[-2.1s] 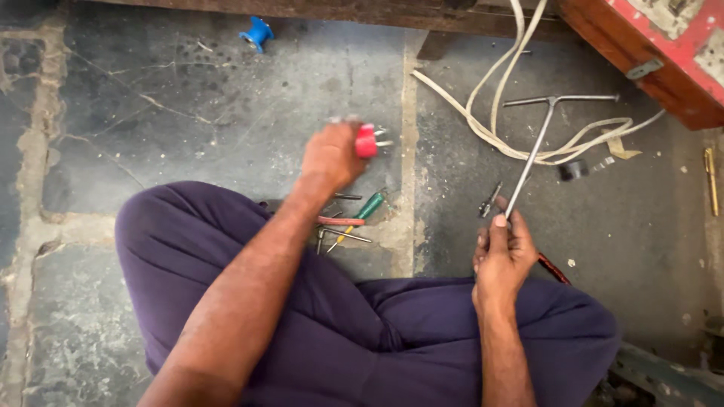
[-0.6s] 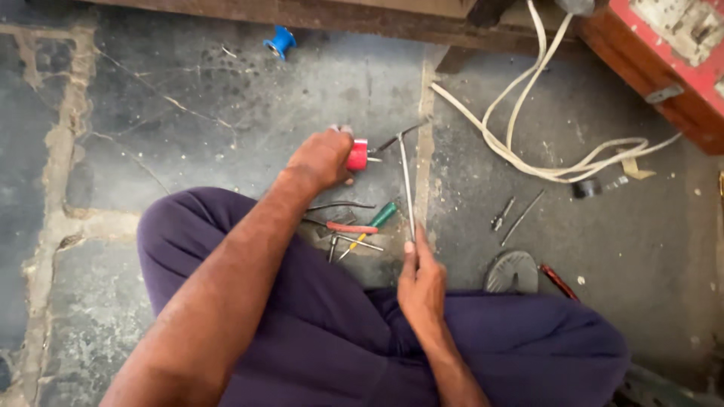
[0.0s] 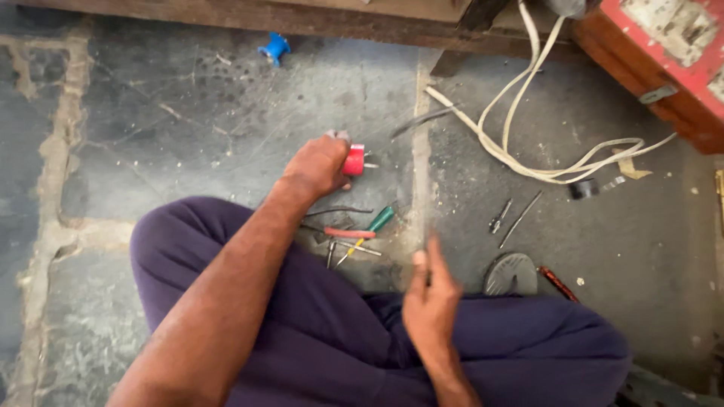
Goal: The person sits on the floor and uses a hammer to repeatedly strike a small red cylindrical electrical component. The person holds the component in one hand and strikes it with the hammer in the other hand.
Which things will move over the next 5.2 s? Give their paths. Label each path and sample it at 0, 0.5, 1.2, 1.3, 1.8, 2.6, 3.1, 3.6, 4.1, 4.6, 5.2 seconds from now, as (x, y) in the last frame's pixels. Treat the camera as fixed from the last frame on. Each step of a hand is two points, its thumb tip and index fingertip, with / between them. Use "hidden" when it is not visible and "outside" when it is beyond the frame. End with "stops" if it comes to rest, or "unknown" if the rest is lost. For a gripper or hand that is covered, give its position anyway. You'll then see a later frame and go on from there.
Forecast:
metal T-handle wrench: (429, 179) (440, 175) (561, 211) (397, 187) (395, 192) (585, 211) (588, 211) (571, 217) (590, 227) (567, 227) (424, 196)
right hand: (420, 258)/(431, 235) (432, 250)/(447, 226) (437, 254)/(443, 234) (416, 244)/(420, 225) (410, 255)/(423, 230) (443, 269)/(457, 250) (459, 264)/(481, 238) (444, 265)/(463, 240) (438, 275)/(456, 253) (469, 280)/(487, 255) (427, 256)/(438, 234)

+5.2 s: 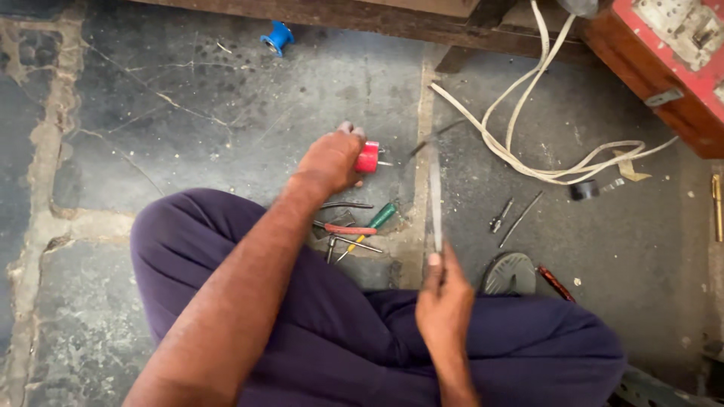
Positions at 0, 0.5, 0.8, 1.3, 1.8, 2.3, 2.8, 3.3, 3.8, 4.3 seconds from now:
metal T-handle wrench: (436, 192) (432, 187) (564, 246) (553, 253) (544, 251) (488, 217) (455, 208) (434, 204) (415, 205) (419, 202)
right hand: (438, 253)/(449, 231) (430, 251)/(439, 229) (469, 285)/(489, 257) (454, 282)/(465, 259) (461, 284)/(478, 264) (447, 266)/(465, 242) (433, 266)/(444, 244) (433, 266)/(442, 245) (432, 258)/(437, 242) (425, 267)/(432, 247)

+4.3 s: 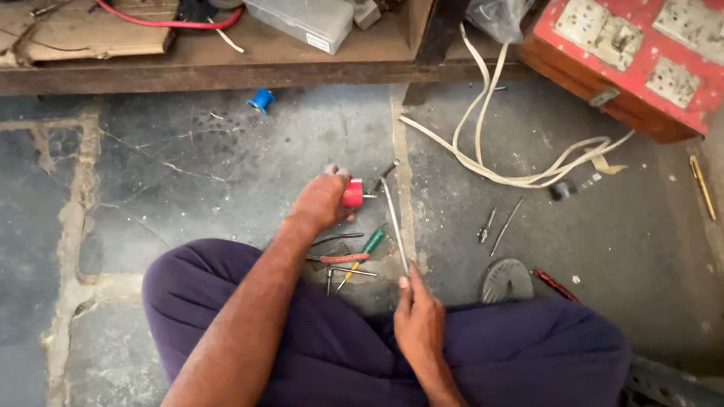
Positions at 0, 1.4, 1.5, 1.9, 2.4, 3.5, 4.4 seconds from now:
red cylindrical electrical component: (350, 192) (288, 226) (311, 204) (350, 207) (363, 198) (362, 202) (362, 206)
metal T-handle wrench: (395, 225) (454, 233) (455, 234) (439, 236) (441, 237) (377, 205) (429, 199)
left hand: (351, 219)/(345, 191) (338, 261)/(298, 188) (353, 238)/(326, 172) (372, 216)/(349, 198) (381, 219)/(354, 189) (367, 226)/(357, 194) (369, 233)/(358, 194)
right hand: (409, 284)/(415, 265) (452, 270)/(443, 267) (452, 273)/(445, 268) (440, 275)/(428, 271) (443, 279)/(429, 275) (400, 260)/(403, 222) (429, 263)/(443, 233)

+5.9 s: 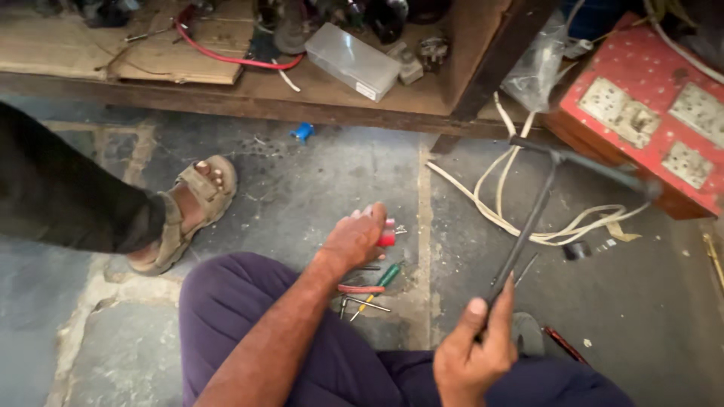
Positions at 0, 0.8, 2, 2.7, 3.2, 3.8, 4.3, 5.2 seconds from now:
red cylindrical electrical component: (385, 234) (380, 237) (381, 230) (386, 231) (375, 236) (376, 237) (362, 229) (372, 231)
metal T-handle wrench: (526, 232) (424, 227) (484, 225) (466, 235) (453, 230) (499, 276) (509, 278) (433, 264)
left hand: (381, 257)/(377, 221) (381, 254)/(378, 219) (379, 256)/(373, 221) (381, 247)/(382, 218) (379, 258)/(374, 221) (376, 260)/(366, 225) (359, 247)/(354, 220) (376, 253)/(367, 219)
right hand: (470, 304)/(496, 282) (422, 289)/(433, 261) (451, 291)/(473, 266) (456, 287)/(466, 272) (452, 296)/(464, 272) (461, 340)/(478, 318) (457, 351)/(478, 331) (432, 327)/(445, 306)

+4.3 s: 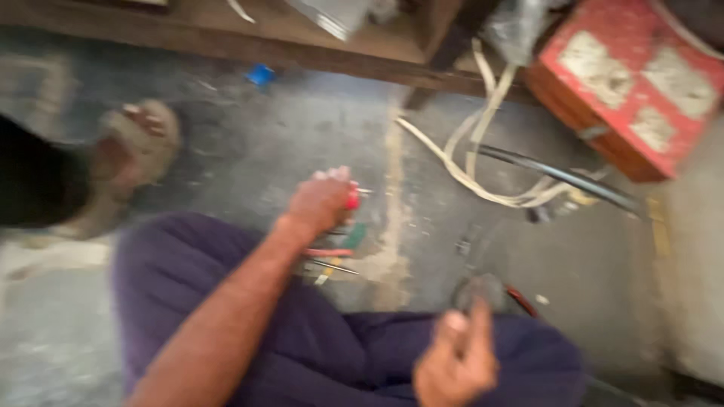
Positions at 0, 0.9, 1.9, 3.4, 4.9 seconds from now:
red cylindrical electrical component: (351, 196) (362, 197) (372, 191) (367, 200) (367, 203)
metal T-handle wrench: (509, 243) (428, 230) (511, 243) (451, 236) (450, 226)
left hand: (349, 215)/(342, 186) (367, 220)/(357, 185) (378, 218)/(363, 181) (378, 220)/(365, 194) (371, 226)/(357, 188)
right hand: (455, 318)/(475, 298) (428, 294)/(440, 273) (456, 307)/(475, 286) (439, 293)/(446, 276) (437, 299)/(452, 274)

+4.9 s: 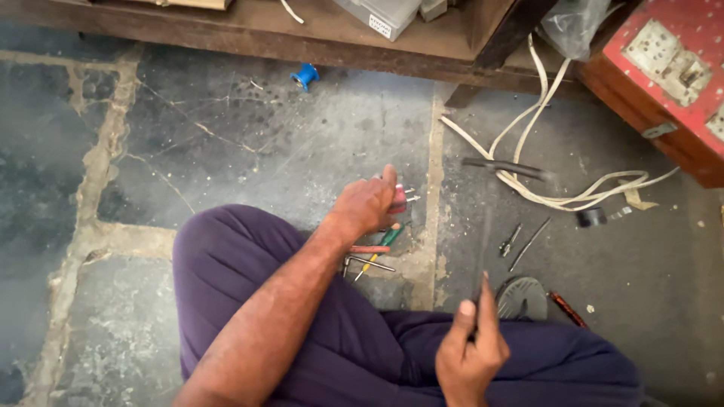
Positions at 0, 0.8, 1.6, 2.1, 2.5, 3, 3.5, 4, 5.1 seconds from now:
metal T-handle wrench: (485, 232) (471, 238) (469, 242) (447, 244) (451, 248) (452, 254) (435, 248) (452, 247) (447, 246)
left hand: (397, 223)/(386, 184) (401, 219)/(387, 180) (403, 218)/(387, 181) (393, 216)/(385, 173) (396, 221)/(393, 187) (400, 210)/(399, 189) (399, 210)/(402, 184) (398, 220)/(407, 192) (398, 215)/(405, 193)
right hand: (466, 305)/(483, 281) (455, 302)/(468, 276) (457, 311)/(468, 286) (451, 305)/(459, 281) (453, 316)/(461, 292) (455, 319)/(466, 295) (444, 309)/(452, 284) stops

